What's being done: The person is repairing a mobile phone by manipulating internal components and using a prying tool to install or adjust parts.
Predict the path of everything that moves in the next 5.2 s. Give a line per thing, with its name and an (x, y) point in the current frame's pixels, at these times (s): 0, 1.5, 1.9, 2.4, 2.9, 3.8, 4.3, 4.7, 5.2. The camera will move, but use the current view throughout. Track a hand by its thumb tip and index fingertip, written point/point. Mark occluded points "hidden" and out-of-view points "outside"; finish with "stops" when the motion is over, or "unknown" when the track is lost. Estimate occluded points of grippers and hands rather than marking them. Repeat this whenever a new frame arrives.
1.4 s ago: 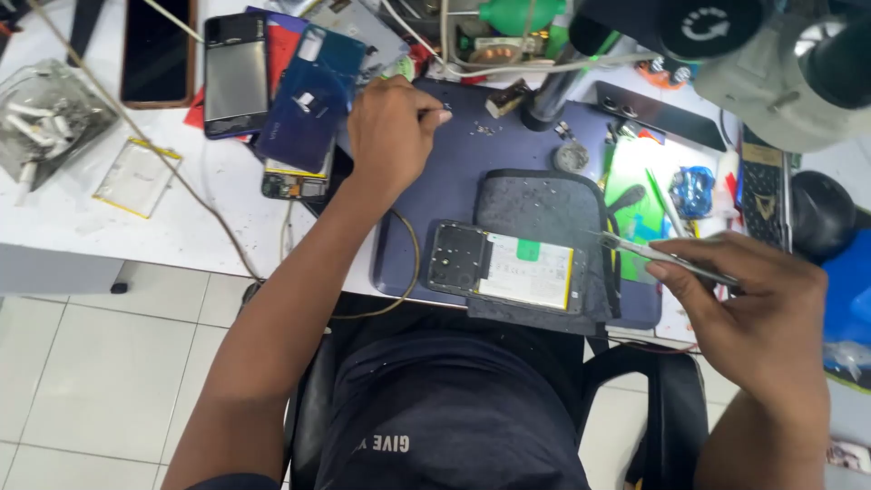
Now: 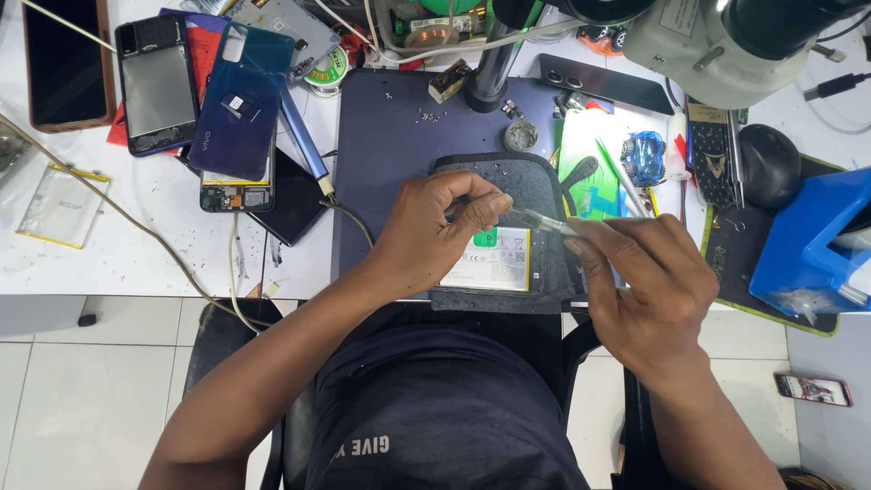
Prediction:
slim silver screwdriver: (565, 229) (561, 254) (549, 249) (533, 253) (534, 254) (536, 254) (535, 251) (586, 242) (566, 262)
left hand: (506, 199)/(498, 220) (504, 279)/(536, 249) (509, 274)/(529, 247) (512, 280)/(518, 259) (513, 280)/(519, 260) (513, 279)/(522, 257) (512, 280)/(521, 257) (482, 209)/(488, 195) (402, 92)/(396, 92)
right hand: (575, 233)/(575, 222) (605, 250)/(589, 283) (610, 249)/(578, 269) (601, 242)/(593, 283) (596, 242)/(591, 278) (602, 241)/(595, 280) (595, 241)/(586, 267) (593, 257)/(621, 268) (567, 278)/(566, 254)

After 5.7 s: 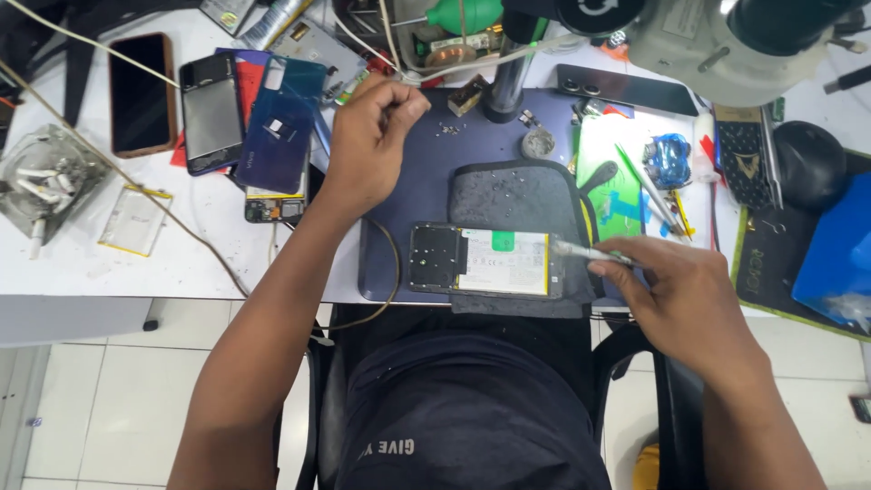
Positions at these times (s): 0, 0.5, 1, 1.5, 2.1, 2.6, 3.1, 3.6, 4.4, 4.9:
slim silver screwdriver: (593, 255) (556, 234) (556, 235) (567, 243) (576, 261) (559, 262) (556, 276) (554, 276) (557, 275) (576, 263)
left hand: (417, 101)/(423, 113) (499, 196)/(499, 221) (504, 201)/(505, 219) (519, 223)/(528, 231) (551, 318)/(562, 265) (545, 314)/(550, 266) (540, 307)/(548, 270) (540, 306)/(546, 268) (539, 309)/(542, 272) (541, 308)/(538, 275)
right hand: (596, 270)/(601, 250) (570, 242)/(571, 229) (568, 245)/(570, 229) (573, 249)/(577, 237) (621, 269)/(609, 296) (630, 268)/(594, 295) (641, 252)/(623, 302) (626, 248)/(617, 296) (632, 254)/(620, 297) (617, 257)/(603, 290)

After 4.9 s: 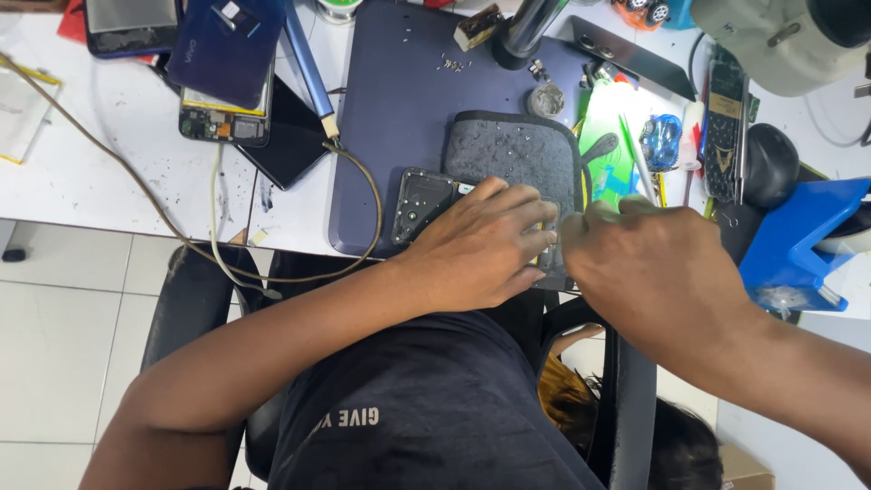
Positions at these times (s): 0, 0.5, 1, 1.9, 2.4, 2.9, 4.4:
slim silver screwdriver: (594, 234) (633, 221) (602, 229) (593, 192) (593, 191) (590, 191) (605, 211)
left hand: (542, 276)/(543, 241) (467, 64)/(455, 63) (412, 36)/(410, 45) (541, 142)/(535, 176) (541, 143)/(532, 177) (536, 143)/(532, 175) (558, 279)/(573, 218)
right hand: (632, 231)/(613, 264) (633, 234)/(649, 218) (601, 243)/(608, 219) (599, 205)/(612, 187) (598, 203)/(615, 186) (601, 204)/(611, 186) (656, 219)/(643, 244)

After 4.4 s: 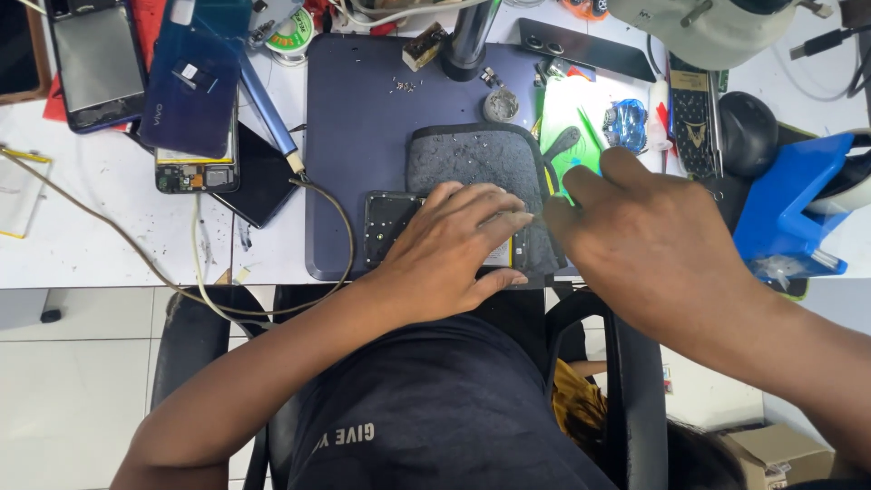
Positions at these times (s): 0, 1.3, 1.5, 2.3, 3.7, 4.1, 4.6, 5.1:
slim silver screwdriver: (558, 207) (535, 204) (533, 204) (527, 217) (576, 213) (581, 196) (549, 187) (536, 184)
left hand: (525, 279)/(531, 217) (517, 281)/(521, 222) (517, 281)/(520, 224) (517, 280)/(519, 223) (366, 57)/(364, 61) (410, 68)/(422, 105) (474, 143)/(480, 170) (477, 149)/(487, 162)
right hand: (610, 208)/(598, 235) (605, 202)/(584, 225) (601, 196)/(574, 208) (604, 207)/(591, 245) (581, 226)/(592, 210) (574, 208)/(588, 187) (555, 194)/(562, 181) (546, 198)/(556, 179)

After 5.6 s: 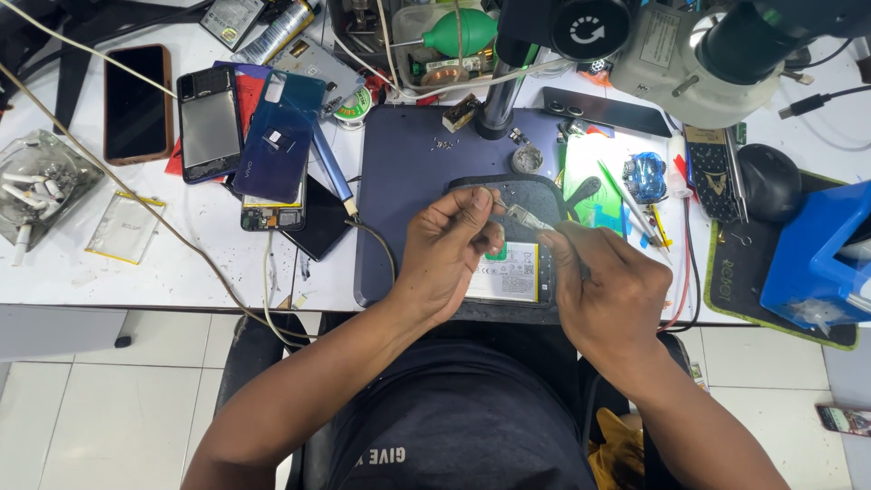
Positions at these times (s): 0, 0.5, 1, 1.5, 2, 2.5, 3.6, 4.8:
opened phone with white battery: (495, 274) (495, 274) (495, 274) (461, 260) stops
slim silver screwdriver: (536, 223) (538, 224) (634, 243) (586, 291) (559, 284) (552, 296) (557, 293) hidden
left hand: (486, 197)/(499, 197) (488, 200)/(499, 195) (557, 301)/(549, 213) (558, 338)/(568, 287) (553, 333)/(558, 284) (549, 309)/(538, 296) (549, 308)/(535, 299) (549, 317)/(558, 290)
right hand: (548, 228)/(554, 231) (543, 231)/(549, 228) (614, 243)/(645, 234) (624, 287)/(599, 309) (611, 288)/(584, 309) (615, 289)/(610, 332) (606, 282)/(612, 322) (605, 285)/(595, 306)

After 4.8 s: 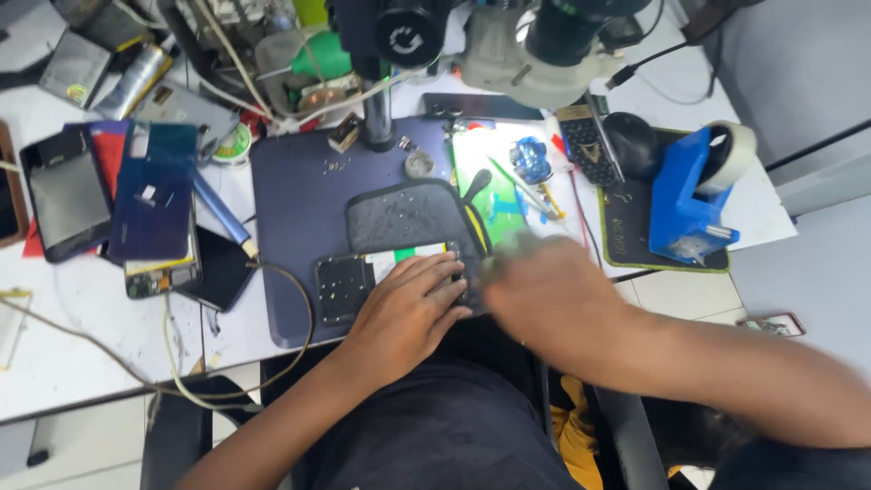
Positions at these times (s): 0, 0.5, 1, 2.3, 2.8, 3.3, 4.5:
opened phone with white battery: (378, 279) (378, 279) (378, 279) hidden hidden (394, 253) (391, 247)
slim silver screwdriver: hidden (601, 127) hidden hidden hidden hidden (569, 143)
blue corded soldering iron: (220, 211) (220, 211) hidden hidden hidden hidden (454, 247)
left hand: (465, 311)/(468, 283) (444, 308)/(436, 239) (251, 197)/(195, 206) (369, 323)/(375, 284) unknown
right hand: (503, 268)/(500, 290) (605, 146)/(613, 139) (573, 163)/(581, 148) unknown

